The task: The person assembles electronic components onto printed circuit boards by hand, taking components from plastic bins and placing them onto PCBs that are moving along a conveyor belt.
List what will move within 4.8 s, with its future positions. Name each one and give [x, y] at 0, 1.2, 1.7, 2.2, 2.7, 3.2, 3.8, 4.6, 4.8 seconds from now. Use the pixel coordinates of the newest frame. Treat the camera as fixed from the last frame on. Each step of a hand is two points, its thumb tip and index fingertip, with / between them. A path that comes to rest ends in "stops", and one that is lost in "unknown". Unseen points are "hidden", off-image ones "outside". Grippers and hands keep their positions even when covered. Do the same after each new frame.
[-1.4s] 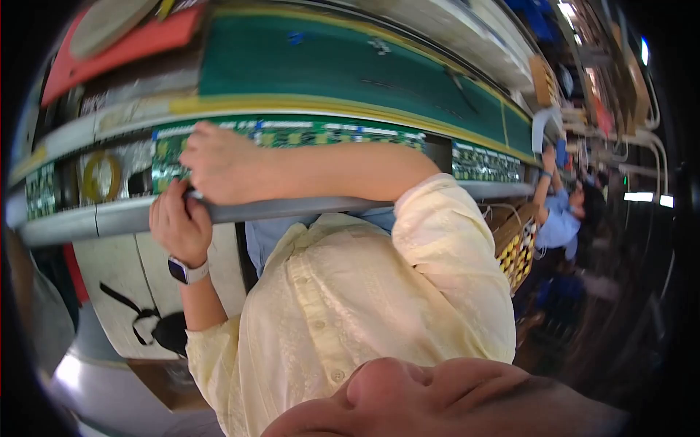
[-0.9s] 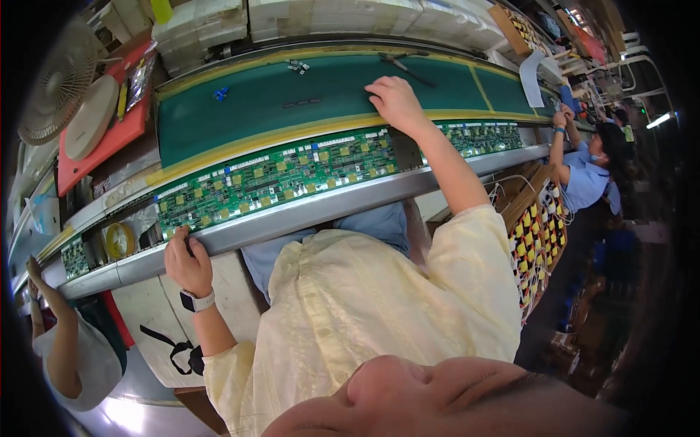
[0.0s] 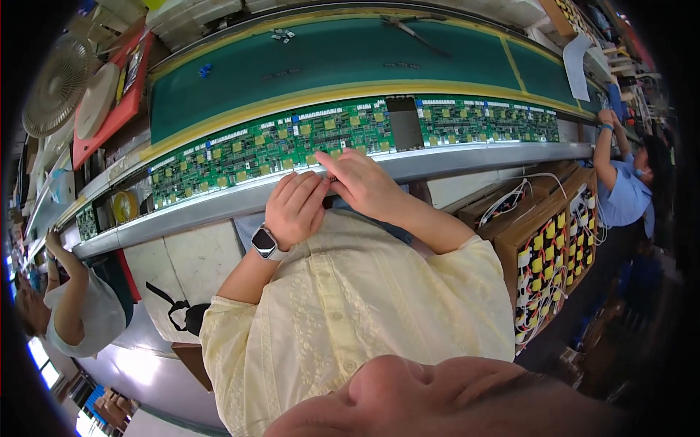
small black IC chip: [331, 178] [329, 177] [326, 179] [349, 183] [354, 180] [356, 178] [357, 176] [353, 85] [360, 116]
left hand: [319, 201]/[326, 181] [317, 194]/[325, 176] [310, 193]/[318, 174] [330, 201]/[342, 182] [334, 201]/[350, 180] [338, 202]/[352, 179] [339, 198]/[352, 174] [334, 191]/[342, 162] [334, 192]/[339, 165]
right hand: [330, 186]/[317, 154] [335, 187]/[332, 178] [333, 187]/[332, 177] [353, 185]/[356, 176] [357, 186]/[357, 172] [366, 188]/[358, 177] [362, 185]/[359, 174] [355, 94]/[352, 83] [369, 118]/[360, 111]

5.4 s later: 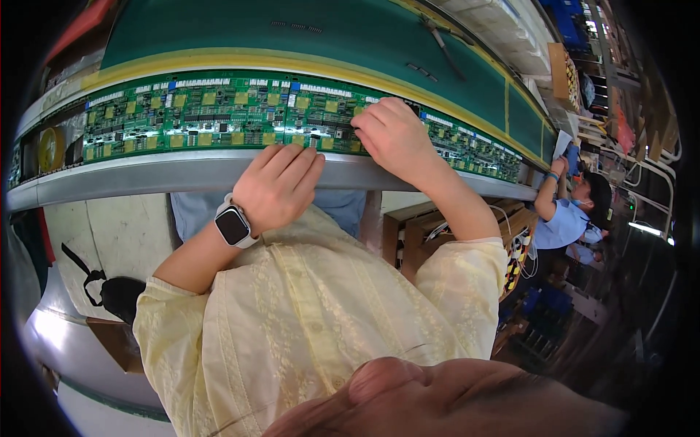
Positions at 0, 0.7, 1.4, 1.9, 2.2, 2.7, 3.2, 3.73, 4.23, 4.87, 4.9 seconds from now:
right hand: [361, 132]/[355, 123] [360, 133]/[360, 127] [359, 133]/[360, 127] [361, 133]/[359, 126] [363, 134]/[360, 127] [364, 131]/[363, 124] [364, 131]/[363, 124] [362, 131]/[360, 125] [363, 142]/[358, 132] [408, 65]/[407, 59] [408, 65]/[407, 60]

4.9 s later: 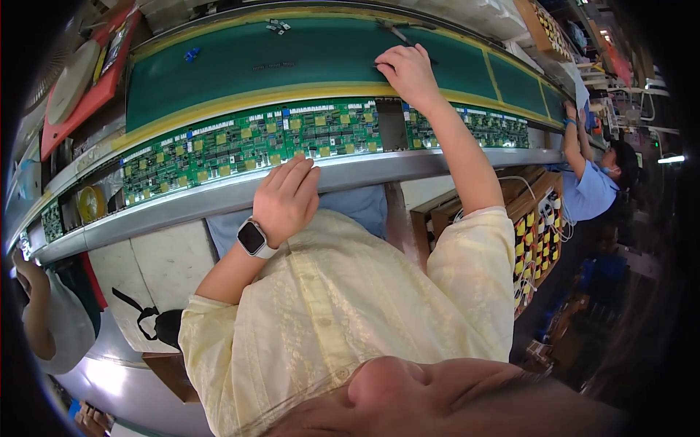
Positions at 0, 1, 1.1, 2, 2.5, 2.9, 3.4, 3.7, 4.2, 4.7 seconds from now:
small black IC chip: [376, 66] [318, 176] [318, 176] [310, 187] [312, 185] [312, 185] [312, 184] [313, 183] [260, 148] [270, 145]
left hand: [308, 186]/[317, 167] [299, 204]/[311, 190] [298, 205]/[311, 192] [294, 204]/[305, 191] [293, 202]/[307, 183] [294, 204]/[307, 183] [296, 200]/[307, 181] [296, 198]/[308, 176] [223, 189]/[220, 163] [233, 187]/[227, 164]
right hand: [380, 66]/[378, 61] [328, 193]/[325, 185] [326, 196]/[325, 187] [315, 194]/[304, 174] [325, 195]/[316, 185] [321, 197]/[316, 186] [319, 194]/[316, 184] [318, 189]/[317, 180] [260, 152]/[260, 147] [268, 150]/[268, 145]

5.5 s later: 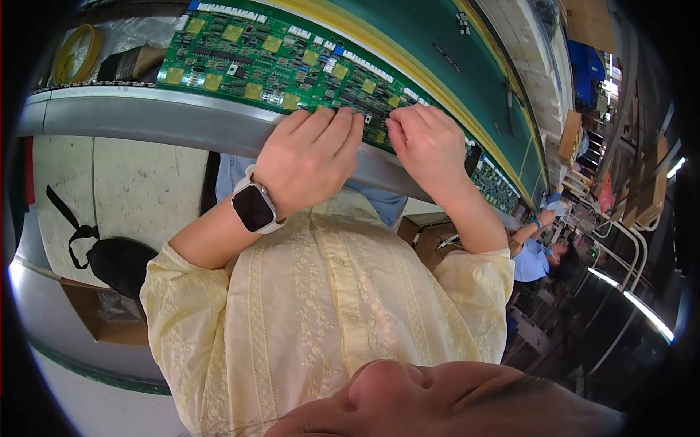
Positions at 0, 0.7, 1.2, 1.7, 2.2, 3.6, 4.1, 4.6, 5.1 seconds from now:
small black IC chip: [388, 118] [385, 116] [386, 115] [382, 114] [378, 111] [374, 169] [374, 165] stops
left hand: [346, 147]/[355, 115] [342, 144]/[354, 116] [343, 141]/[356, 115] [342, 140]/[354, 114] [339, 137]/[352, 113] [344, 178]/[370, 164] [343, 179]/[374, 164] [349, 178]/[379, 162] [356, 171]/[381, 160]
right hand: [390, 124]/[395, 120] [387, 122]/[394, 122] [386, 120]/[393, 121] [384, 123]/[384, 111] [378, 119]/[382, 114] [375, 173]/[383, 170] [373, 180]/[379, 168] [371, 177]/[377, 167] [373, 170]/[381, 162]

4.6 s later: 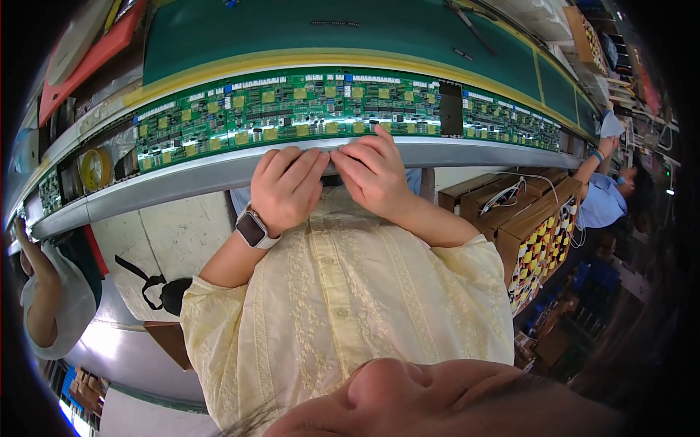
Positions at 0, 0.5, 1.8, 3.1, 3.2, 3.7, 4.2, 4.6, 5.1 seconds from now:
small black IC chip: [330, 154] [330, 152] [314, 111] [321, 106] [320, 106] [322, 104] hidden hidden hidden
small black IC chip: [458, 51] [458, 51] [458, 51] [458, 51] [458, 51] [458, 51] [458, 51] [444, 48] [288, 163]
green circuit board: [182, 128] [182, 128] [182, 128] [182, 128] [182, 128] [182, 128] [185, 120] [188, 125] [238, 112]
green circuit board: [288, 106] [288, 106] [288, 106] [288, 106] [288, 106] [288, 106] [286, 99] [295, 102] [343, 104]
green circuit board: [395, 105] [395, 105] [395, 105] [395, 105] [395, 105] [395, 105] [394, 106] [408, 108] [437, 109]
left hand: [310, 177]/[325, 152] [311, 169]/[325, 149] [271, 140]/[262, 120] unknown
right hand: [340, 167]/[333, 156] [337, 160]/[333, 151] [319, 116]/[314, 109] [327, 108]/[323, 105] [326, 108]/[324, 107] [327, 125]/[316, 108] [460, 48]/[462, 35] [434, 53]/[438, 50] [298, 166]/[295, 161]

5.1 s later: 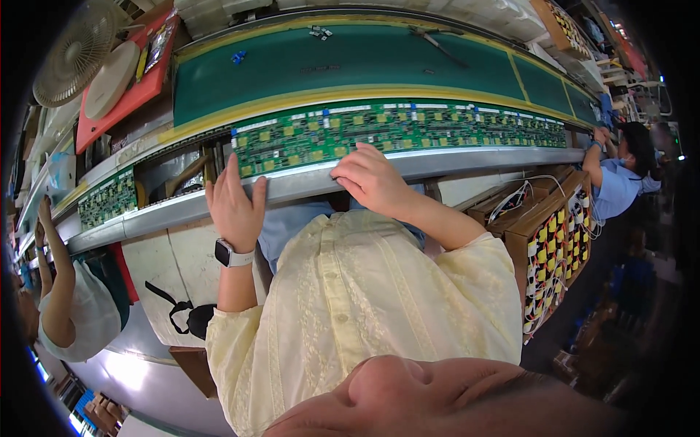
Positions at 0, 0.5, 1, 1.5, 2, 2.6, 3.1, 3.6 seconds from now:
small black IC chip: [332, 177] [330, 179] [334, 179] [333, 178] [333, 176] [326, 178] [308, 142] [311, 141]
left hand: [260, 178]/[232, 154] [319, 202]/[328, 182] [322, 199]/[329, 181] [322, 198]/[329, 182] [324, 195]/[328, 177] [327, 187]/[325, 177] [283, 174]/[274, 164] [286, 174]/[278, 164]
right hand: [339, 183]/[337, 178] [336, 187]/[321, 165] [348, 196]/[339, 185] [345, 197]/[337, 183] [342, 192]/[336, 178] [338, 186]/[333, 176] [319, 146]/[318, 141] [323, 144]/[321, 141]

